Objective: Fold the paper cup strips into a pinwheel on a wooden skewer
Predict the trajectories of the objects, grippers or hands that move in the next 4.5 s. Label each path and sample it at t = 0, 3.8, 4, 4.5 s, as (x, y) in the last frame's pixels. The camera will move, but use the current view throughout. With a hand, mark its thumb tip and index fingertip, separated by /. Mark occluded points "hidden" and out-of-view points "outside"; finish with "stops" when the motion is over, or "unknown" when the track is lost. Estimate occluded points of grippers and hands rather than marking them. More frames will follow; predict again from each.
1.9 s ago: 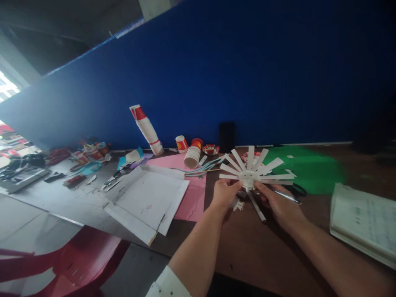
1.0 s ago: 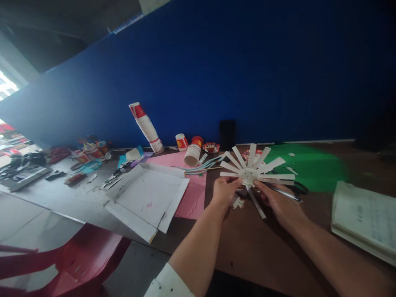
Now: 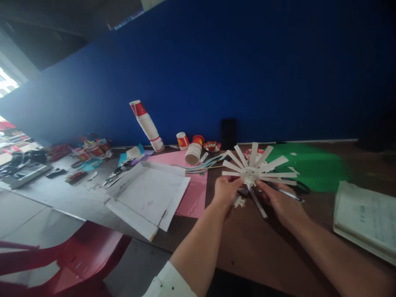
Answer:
white paper cup cut into radiating strips: (250, 175) (240, 171) (236, 170) (228, 166)
thin silver and black pen: (286, 193) (280, 191) (278, 195) (287, 197)
left hand: (245, 178)/(244, 179) (238, 174)/(234, 173) (233, 172)/(231, 172) (225, 170)/(225, 171)
right hand: (255, 180)/(257, 185) (255, 180)/(255, 178) (256, 183)/(252, 178) (265, 182)/(258, 178)

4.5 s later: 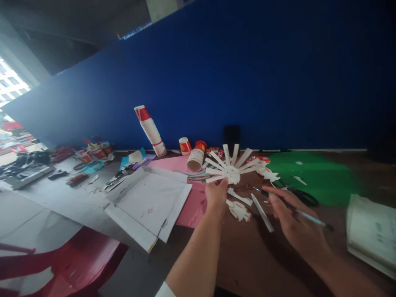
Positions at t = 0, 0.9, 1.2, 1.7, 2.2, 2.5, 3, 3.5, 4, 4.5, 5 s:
white paper cup cut into radiating strips: (231, 174) (228, 172) (231, 174) (232, 174) (249, 193) (245, 206) (244, 206) (246, 210) stops
thin silver and black pen: (296, 210) (267, 196) (264, 197) (264, 199) hidden hidden hidden hidden hidden hidden hidden
white marker: (262, 213) (262, 213) (262, 213) (265, 223) (291, 209) (287, 210) (281, 206) (273, 208) (267, 209) (265, 208) (264, 207)
left hand: (228, 178)/(229, 179) (224, 175)/(225, 177) (227, 177)/(228, 180) (228, 177)/(229, 182) (244, 195)/(243, 196) (241, 213)/(233, 206) (250, 225)/(248, 226) (260, 237)/(256, 222) (257, 242)/(252, 222) (258, 238)/(253, 219) (259, 238)/(254, 222)
right hand: (271, 194)/(263, 188) (283, 205)/(266, 198) (270, 210)/(250, 208) (273, 215)/(265, 219) (275, 207)/(271, 203) (272, 207)/(266, 205) (265, 204)/(262, 202) (258, 208)/(258, 209) (255, 210)/(255, 212) stops

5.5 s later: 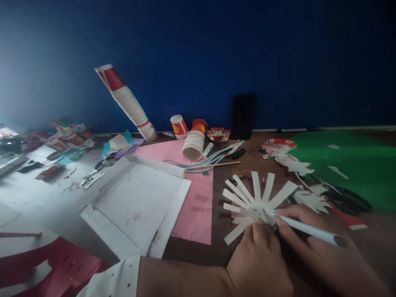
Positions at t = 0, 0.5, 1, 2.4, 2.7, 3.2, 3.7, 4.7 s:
white marker: (306, 229) (303, 227) (310, 226) (309, 226) (306, 225) (315, 228) (312, 228) (307, 227)

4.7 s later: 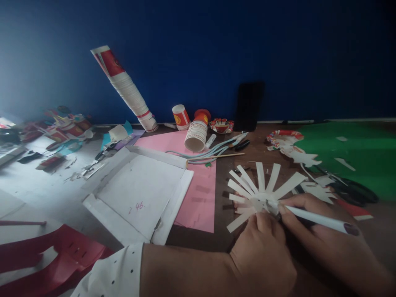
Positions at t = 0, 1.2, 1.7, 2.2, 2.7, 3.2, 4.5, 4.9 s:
white marker: (313, 217) (308, 219) (307, 217) (304, 216) (302, 215) (308, 218) stops
right hand: (279, 206)/(283, 212) (277, 211)/(277, 211) (275, 210)/(274, 210) (273, 210)/(273, 210) (273, 209)/(272, 210) (276, 209)/(276, 211) (280, 206)/(281, 207) (278, 206)/(279, 207)

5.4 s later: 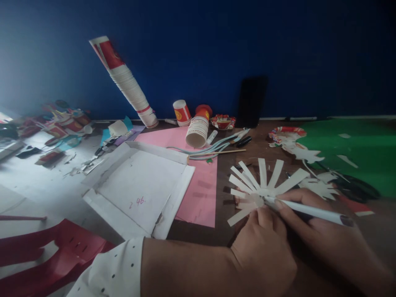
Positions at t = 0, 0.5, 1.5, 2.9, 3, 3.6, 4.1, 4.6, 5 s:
white paper cup cut into radiating strips: (264, 197) (263, 197) (265, 198) (295, 163) (295, 163) (259, 148) (280, 154) stops
white marker: (308, 210) (305, 208) (355, 215) (395, 180) outside (377, 175) (338, 177) (341, 171) (339, 177)
left hand: (281, 236)/(276, 214) (281, 238)/(276, 218) (282, 242)/(270, 224) (267, 179)/(238, 156) (273, 174)/(251, 156) (253, 154)/(246, 155) (271, 158)/(254, 159) (273, 158)/(257, 153) (269, 157)/(259, 157)
right hand: (277, 202)/(278, 203) (275, 202)/(275, 205) (311, 197)/(311, 195) (365, 161)/(365, 157) (367, 161)/(366, 157) (360, 160)/(349, 155) (309, 167)/(304, 159) (308, 155)/(306, 150) (306, 159)/(302, 153)

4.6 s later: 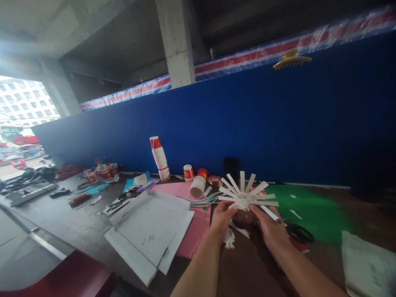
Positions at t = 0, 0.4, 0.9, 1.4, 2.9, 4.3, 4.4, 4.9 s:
white paper cup cut into radiating strips: (243, 200) (243, 201) (244, 203) (243, 203) (235, 200) stops
white marker: (270, 213) (268, 216) (268, 217) (267, 219) stops
right hand: (252, 203)/(255, 201) (250, 204)/(253, 203) (250, 205)/(253, 205) (249, 208)/(253, 206) (255, 207)/(250, 208) (251, 209)/(249, 210) stops

